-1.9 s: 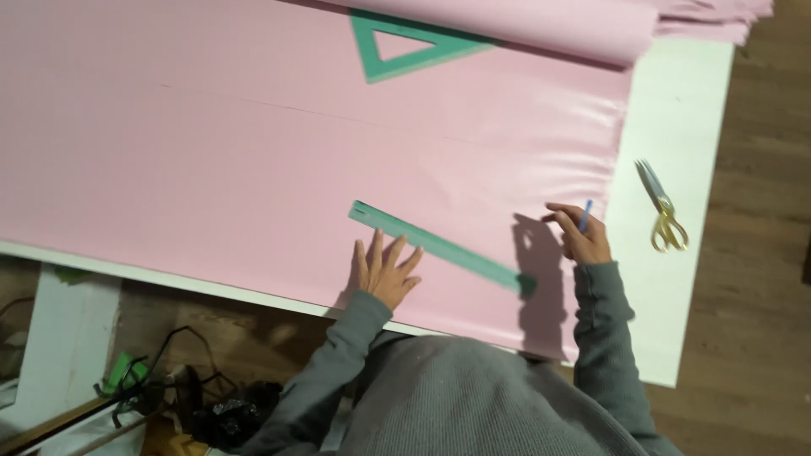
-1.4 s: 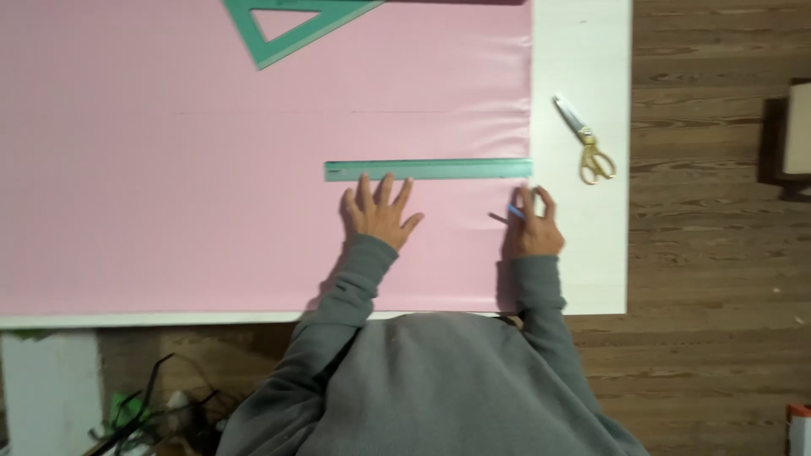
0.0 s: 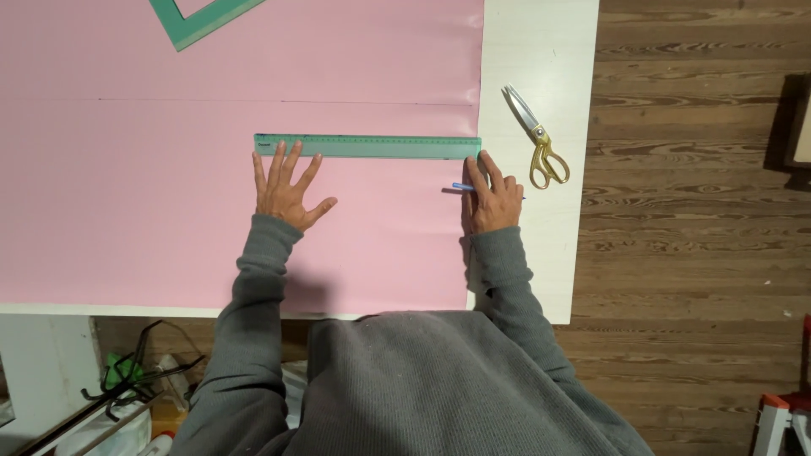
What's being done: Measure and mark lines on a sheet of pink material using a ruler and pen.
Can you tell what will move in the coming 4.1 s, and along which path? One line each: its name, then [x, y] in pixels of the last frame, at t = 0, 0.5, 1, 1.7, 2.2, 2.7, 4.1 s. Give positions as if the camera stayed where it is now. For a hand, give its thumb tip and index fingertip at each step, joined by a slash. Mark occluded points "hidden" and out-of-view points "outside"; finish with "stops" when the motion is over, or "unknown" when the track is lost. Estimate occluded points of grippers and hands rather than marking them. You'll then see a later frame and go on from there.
green straight ruler: [367, 147] [374, 146] [373, 149] [407, 142] [410, 135] [411, 133] [400, 134]
blue ballpoint pen: [471, 189] [475, 187] [512, 189] [343, 117] [340, 114] [339, 106] [369, 83]
left hand: [337, 201]/[319, 157] [342, 202]/[324, 156] [339, 206]/[320, 157] [356, 208]/[349, 167] [360, 204]/[352, 168] [360, 203]/[353, 164] [365, 201]/[348, 145]
right hand: [473, 185]/[474, 158] [477, 184]/[478, 157] [518, 170]/[501, 144] [314, 127]/[327, 120] [311, 119]/[324, 113] [308, 111]/[321, 106] [339, 79]/[351, 80]

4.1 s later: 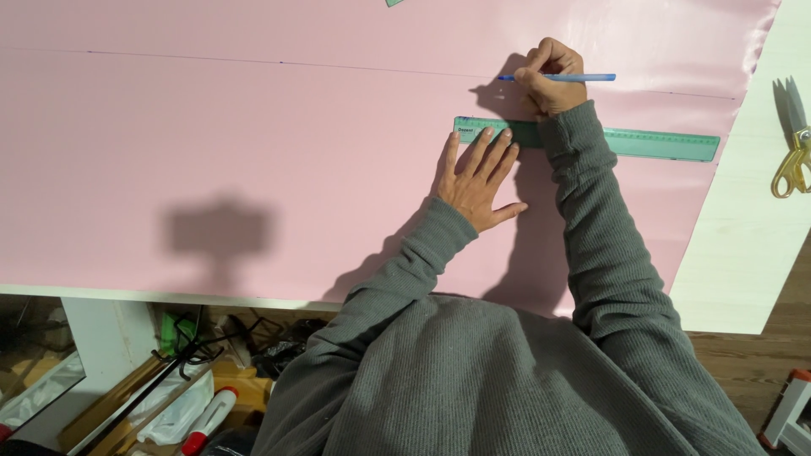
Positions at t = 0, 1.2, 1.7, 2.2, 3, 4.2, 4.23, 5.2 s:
green straight ruler: [585, 139] [591, 137] [591, 137] [594, 139] [528, 234] [490, 254] stops
blue ballpoint pen: [559, 77] [511, 107] [512, 108] [515, 106] [576, 291] [602, 311] [602, 310] [628, 313]
left hand: [525, 207]/[513, 144] [522, 207]/[505, 157] [521, 206]/[505, 157] [522, 208]/[506, 158] [469, 288]/[463, 232] [418, 271]/[429, 260] [417, 271]/[429, 260] [432, 284]/[431, 260]
right hand: [520, 69]/[535, 72] [475, 112]/[493, 107] [477, 112]/[494, 107] [480, 111]/[496, 107] [577, 248]/[594, 243] [581, 276]/[612, 268] [581, 276]/[611, 269] [626, 273]/[626, 264]

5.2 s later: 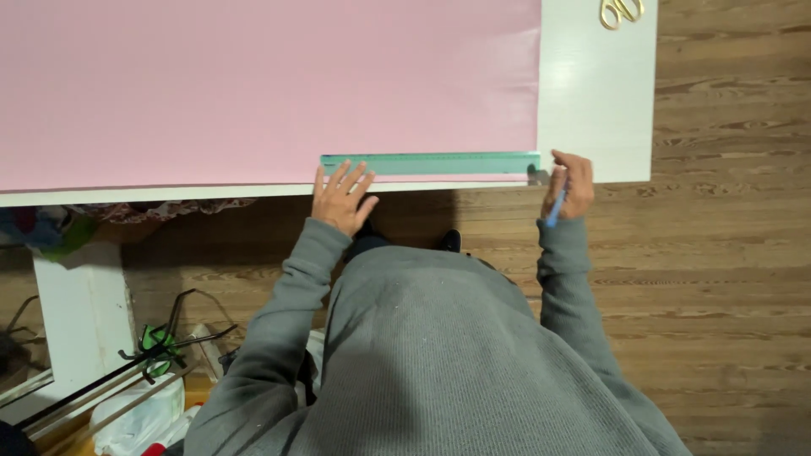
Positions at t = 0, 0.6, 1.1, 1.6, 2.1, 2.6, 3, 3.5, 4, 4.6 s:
green straight ruler: [431, 163] [496, 170] [501, 157] [502, 158] [490, 157] [489, 156] [488, 156] [497, 154] stops
blue ballpoint pen: [558, 203] [412, 129] [411, 129] [420, 122] [450, 100] [455, 98] [449, 104] [418, 127] stops
left hand: [374, 198]/[372, 174] [422, 230]/[424, 192] [423, 210]/[429, 184] [425, 213]/[429, 182] [429, 212]/[431, 169] [431, 215]/[431, 165] [430, 215]/[430, 168] [428, 213]/[428, 180] stops
right hand: [548, 160]/[551, 155] [383, 147]/[389, 137] [383, 138]/[398, 131] [388, 133]/[402, 125] [415, 100]/[428, 100] [422, 97]/[433, 96] [415, 103]/[430, 102] [388, 136]/[402, 128] stops

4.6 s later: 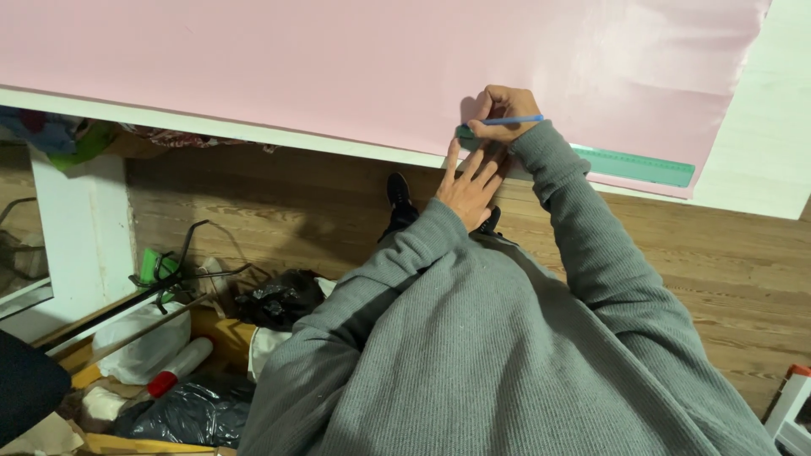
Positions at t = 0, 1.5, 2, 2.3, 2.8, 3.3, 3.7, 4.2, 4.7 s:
green straight ruler: [579, 157] [434, 34] [436, 39] [432, 37] [435, 36] [436, 38] [437, 36] stops
blue ballpoint pen: [506, 120] [604, 185] [597, 187] [603, 192] [597, 189] [599, 187] [595, 184] [590, 167] [587, 165]
left hand: [490, 213]/[497, 177] [422, 103]/[437, 1] [424, 102]/[442, 1] [421, 102]/outside [424, 103]/outside [424, 102]/outside [425, 101]/outside [429, 101]/outside [428, 98]/[443, 4]
right hand: [471, 124]/[488, 118] [578, 162]/[590, 169] [570, 167]/[584, 171] [575, 170]/[588, 176] [570, 168]/[582, 175] [570, 165]/[584, 171] [567, 163]/[580, 170] [561, 148]/[574, 154] [558, 146]/[570, 152]

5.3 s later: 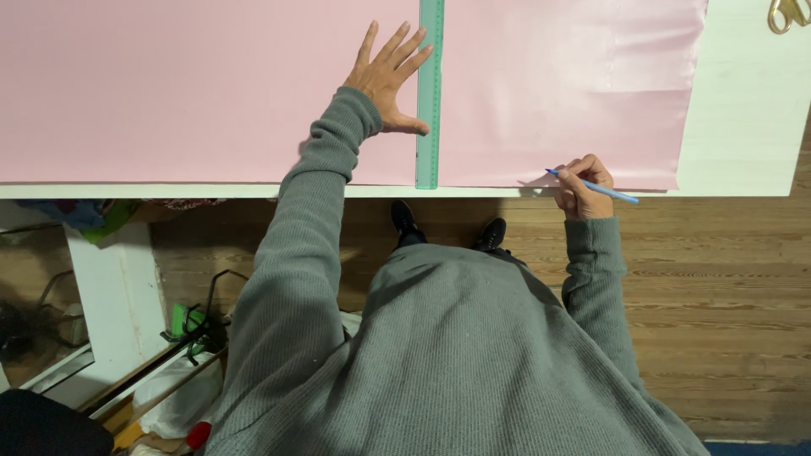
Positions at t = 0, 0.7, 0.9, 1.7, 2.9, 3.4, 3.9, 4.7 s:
green straight ruler: [430, 79] [436, 76] [439, 83] [441, 79] [369, 118] [315, 163] [328, 173] [349, 83]
blue ballpoint pen: [594, 186] [506, 12] outside outside [544, 252] [525, 265] [499, 252] [498, 195]
left hand: [426, 139]/[430, 47] [433, 149]/[435, 64] [434, 158]/[438, 72] [435, 158]/[441, 70] [386, 171]/[362, 109] [341, 205]/[316, 180] [325, 198]/[310, 169] [341, 130]/[322, 91]
right hand: [562, 169]/[575, 175] outside outside outside [535, 225]/[530, 221] [509, 233]/[501, 221] [490, 230]/[491, 221] [493, 182]/[495, 166]

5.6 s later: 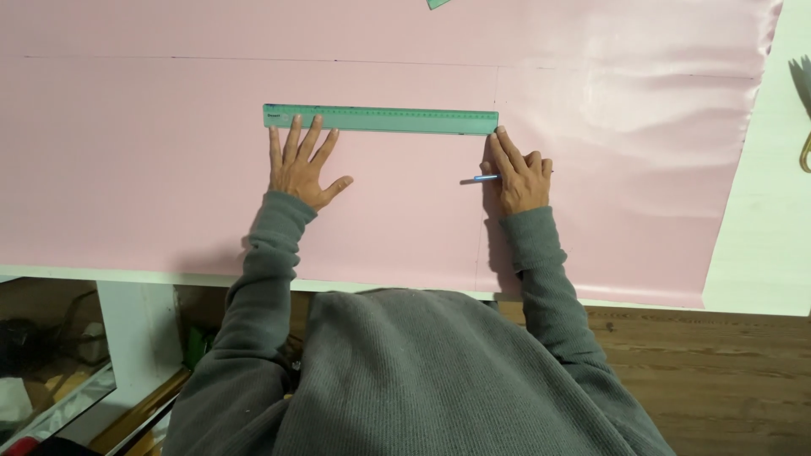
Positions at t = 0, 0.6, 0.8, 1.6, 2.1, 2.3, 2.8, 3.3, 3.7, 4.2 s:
green straight ruler: [381, 119] [381, 118] [382, 116] [403, 119] [493, 139] [524, 140] [530, 132] stops
blue ballpoint pen: [489, 179] [489, 177] [489, 178] [511, 179] [501, 134] [463, 105] [463, 101] [465, 98] [469, 98] [494, 73]
left hand: [352, 181]/[335, 130] [352, 179]/[333, 127] [352, 178]/[333, 127] [374, 181]/[355, 127] [454, 206]/[442, 142] [456, 209]/[440, 170] [470, 205]/[446, 174] [473, 203]/[449, 172] [477, 201]/[453, 167] [479, 201]/[468, 144]
right hand: [487, 162]/[496, 134] [486, 158]/[497, 132] [486, 158]/[497, 132] [509, 161]/[516, 134] [477, 126]/[481, 124] [433, 107]/[442, 99] [432, 105]/[447, 99] [434, 102]/[449, 97] [437, 101]/[452, 95] [460, 68]/[477, 72]

